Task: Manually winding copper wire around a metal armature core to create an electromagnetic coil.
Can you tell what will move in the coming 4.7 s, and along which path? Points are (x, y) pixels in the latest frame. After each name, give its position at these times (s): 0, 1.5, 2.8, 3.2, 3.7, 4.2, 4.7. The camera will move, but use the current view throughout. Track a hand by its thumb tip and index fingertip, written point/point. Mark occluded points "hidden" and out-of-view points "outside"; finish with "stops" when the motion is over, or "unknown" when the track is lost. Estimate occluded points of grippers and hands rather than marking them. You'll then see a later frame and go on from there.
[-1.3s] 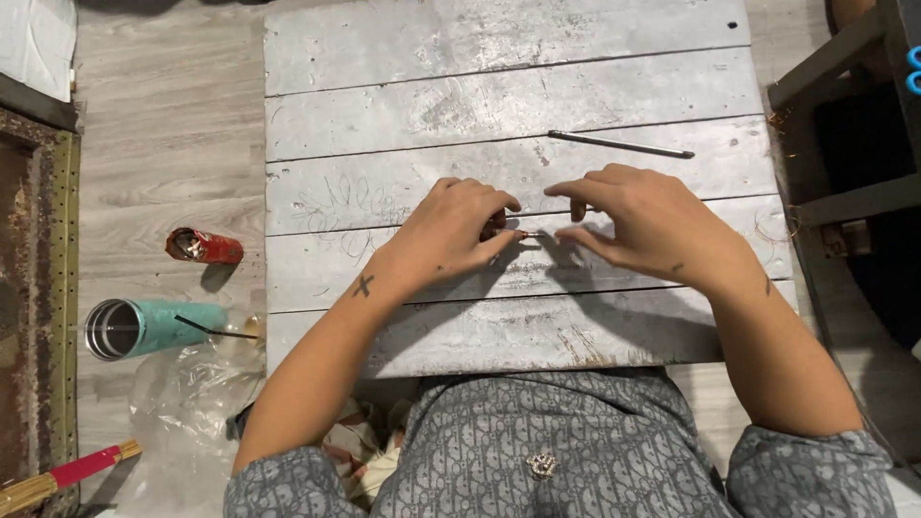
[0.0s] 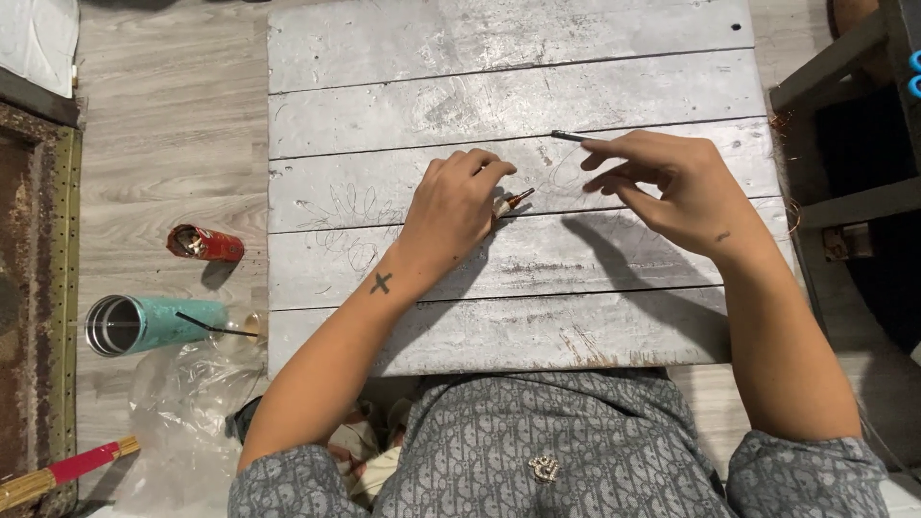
copper-wound metal armature core: (505, 206) (516, 199) (513, 185) hidden hidden hidden (518, 191)
looped bundle of thin copper wire: (561, 181) (561, 181) (552, 192) (555, 199) (561, 194) (557, 194) (569, 188)
left hand: (494, 188)/(509, 168) (521, 202)/(525, 177) (526, 189)/(527, 195) (542, 208)/(538, 184) (534, 192)/(534, 193) (547, 192)/(540, 190) (518, 176)/(515, 179)
right hand: (617, 195)/(583, 152) (597, 177)/(579, 155) (561, 199)/(554, 191) (564, 197)/(560, 195) (571, 196)/(565, 193) (567, 198)/(566, 199) (577, 191)/(577, 192)

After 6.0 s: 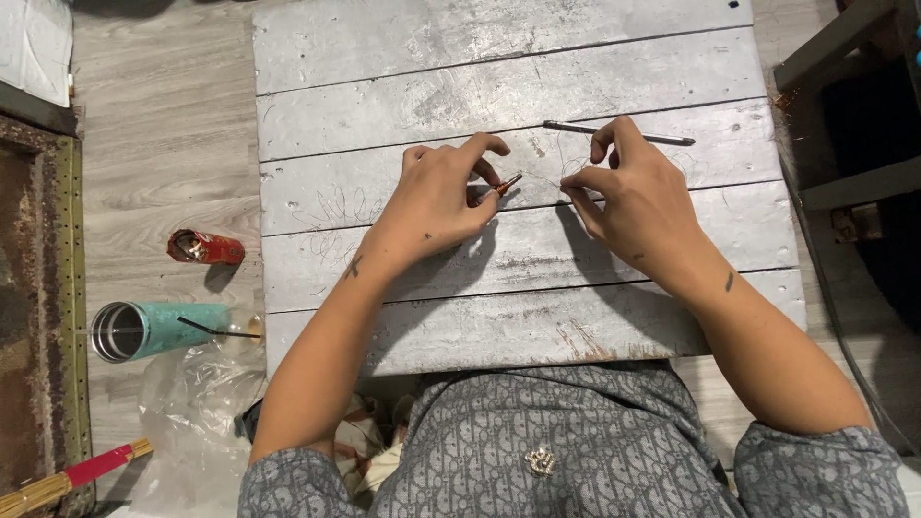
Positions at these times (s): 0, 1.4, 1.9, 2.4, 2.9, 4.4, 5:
copper-wound metal armature core: (492, 193) (488, 189) (477, 196) (487, 198) (500, 178) (468, 217) hidden
left hand: (491, 202)/(503, 154) (476, 184)/(485, 154) (489, 189)/(495, 155) (508, 199)/(521, 171) (509, 187)/(501, 194) (481, 149)/(482, 158) (548, 189)/(556, 182)
right hand: (574, 182)/(571, 185) (582, 178)/(581, 197) (583, 184)/(583, 198) (577, 180)/(578, 200) (566, 172)/(566, 185) (594, 166)/(597, 174) (582, 171)/(584, 177)

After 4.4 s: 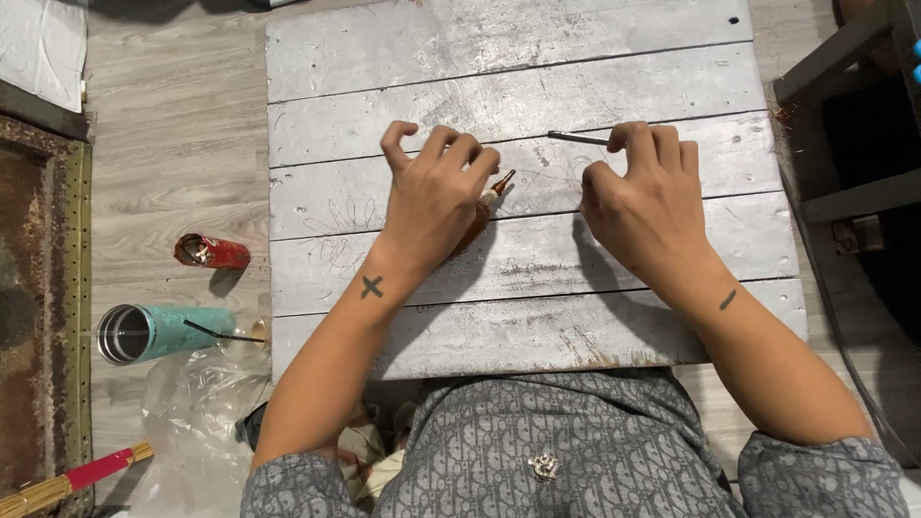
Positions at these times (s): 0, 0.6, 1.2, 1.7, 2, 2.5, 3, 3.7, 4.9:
looped bundle of thin copper wire: (581, 184) (569, 181) (596, 176) (583, 171) (581, 167) (583, 163) (581, 176) (568, 170) (531, 163)
left hand: (487, 156)/(488, 165) (553, 196)/(561, 189) (567, 198)/(563, 191) (548, 192)/(569, 177) (547, 184)/(551, 176) (548, 190)/(555, 179) (553, 198)/(560, 190) (541, 195)/(553, 180) (475, 154)/(470, 132)
right hand: (598, 174)/(601, 182) (586, 178)/(589, 184) (661, 180)/(660, 163) (629, 202)/(601, 139) (638, 196)/(638, 172) (632, 195)/(636, 189) (616, 197)/(601, 183) (603, 203)/(607, 171) (558, 169)/(542, 142)

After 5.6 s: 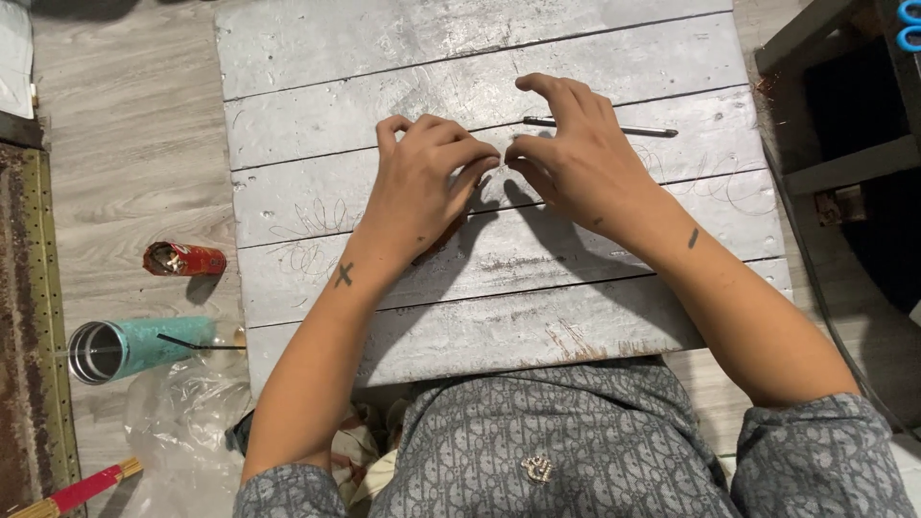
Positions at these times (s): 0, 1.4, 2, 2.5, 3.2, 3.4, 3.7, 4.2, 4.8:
looped bundle of thin copper wire: (504, 158) (529, 151) (548, 163) (552, 160) (534, 165) (542, 158) (536, 163) (541, 179) (541, 169)
left hand: (497, 167)/(493, 160) (479, 153)/(481, 127) (487, 140)/(477, 149) (448, 125)/(442, 132) (513, 163)/(512, 156) (513, 167)/(513, 163) (509, 171)/(509, 166) (516, 186)/(526, 177) (505, 181)/(516, 176)
right hand: (516, 165)/(521, 158) (536, 163)/(539, 155) (534, 164)/(541, 160) (540, 159)/(546, 149) (526, 187)/(514, 139) (562, 197)/(559, 112) (597, 190)/(587, 172) (557, 191)/(537, 159) (584, 147)/(575, 151)

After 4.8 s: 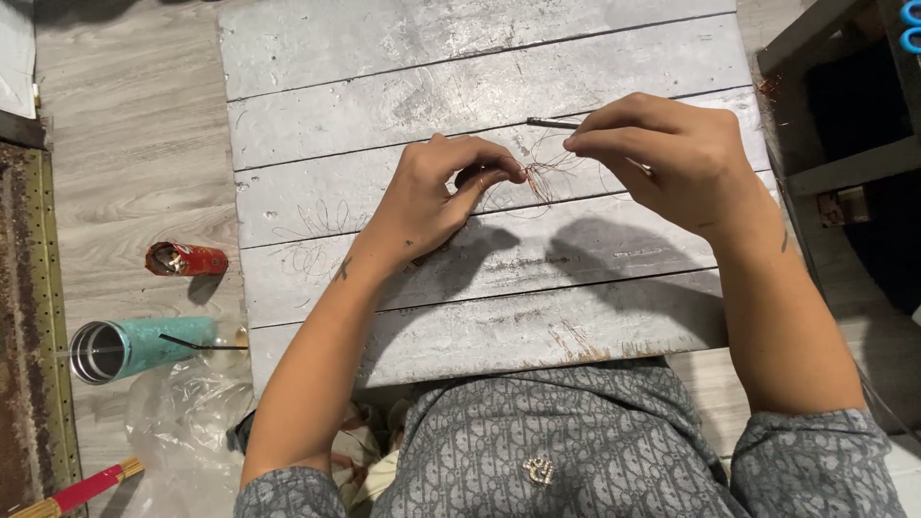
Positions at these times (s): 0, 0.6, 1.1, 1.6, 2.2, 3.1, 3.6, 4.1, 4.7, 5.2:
looped bundle of thin copper wire: (544, 170) (551, 175) (545, 160) (547, 160) (542, 188) (535, 178) (542, 181) stops
left hand: (508, 181)/(519, 176) (514, 180)/(525, 171) (516, 168)/(523, 154) (515, 166)/(519, 158) (522, 188)/(519, 185) (513, 189)/(522, 178) (521, 198)/(527, 188) (519, 179)/(526, 174) (520, 174)/(527, 172) (520, 184)/(526, 175)
right hand: (587, 148)/(579, 152) (587, 166)/(562, 160) (573, 195)/(564, 187) (567, 171)/(573, 119) (564, 161)/(561, 160) (559, 179)/(555, 154) (563, 177)/(571, 165) (569, 142)/(573, 153) (575, 139)/(574, 144) (563, 152)/(562, 143)

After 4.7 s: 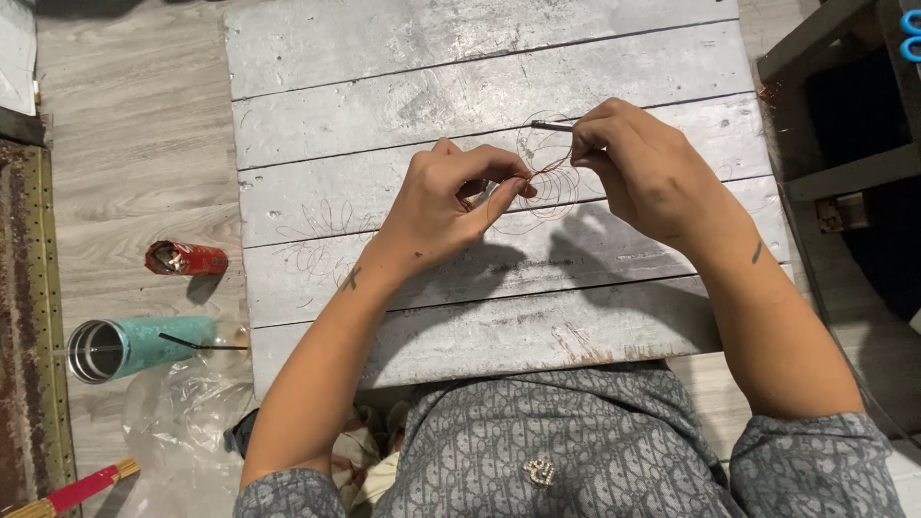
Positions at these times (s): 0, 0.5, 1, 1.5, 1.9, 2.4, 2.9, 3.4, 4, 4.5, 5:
looped bundle of thin copper wire: (548, 176) (544, 176) (541, 181) (539, 182) (542, 190) (538, 206) (538, 198) (538, 179) (532, 179) (534, 186) (537, 185)
left hand: (522, 177)/(530, 175) (522, 187)/(529, 177) (527, 186)/(529, 174) (523, 185)/(525, 175) (523, 196)/(526, 185) (531, 204)/(530, 194) (527, 195)/(526, 189) (520, 187)/(523, 185) (516, 189)/(518, 189) (517, 186)/(522, 185) (518, 183)/(523, 178)
right hand: (577, 142)/(576, 147) (566, 154)/(565, 146) (561, 162)/(558, 161) (559, 168)/(566, 162) (564, 168)/(558, 164) (549, 188)/(549, 191) (559, 182)/(549, 179) (598, 161)/(592, 149) (544, 185)/(534, 173) (563, 193)/(552, 184) (577, 199)/(567, 189)

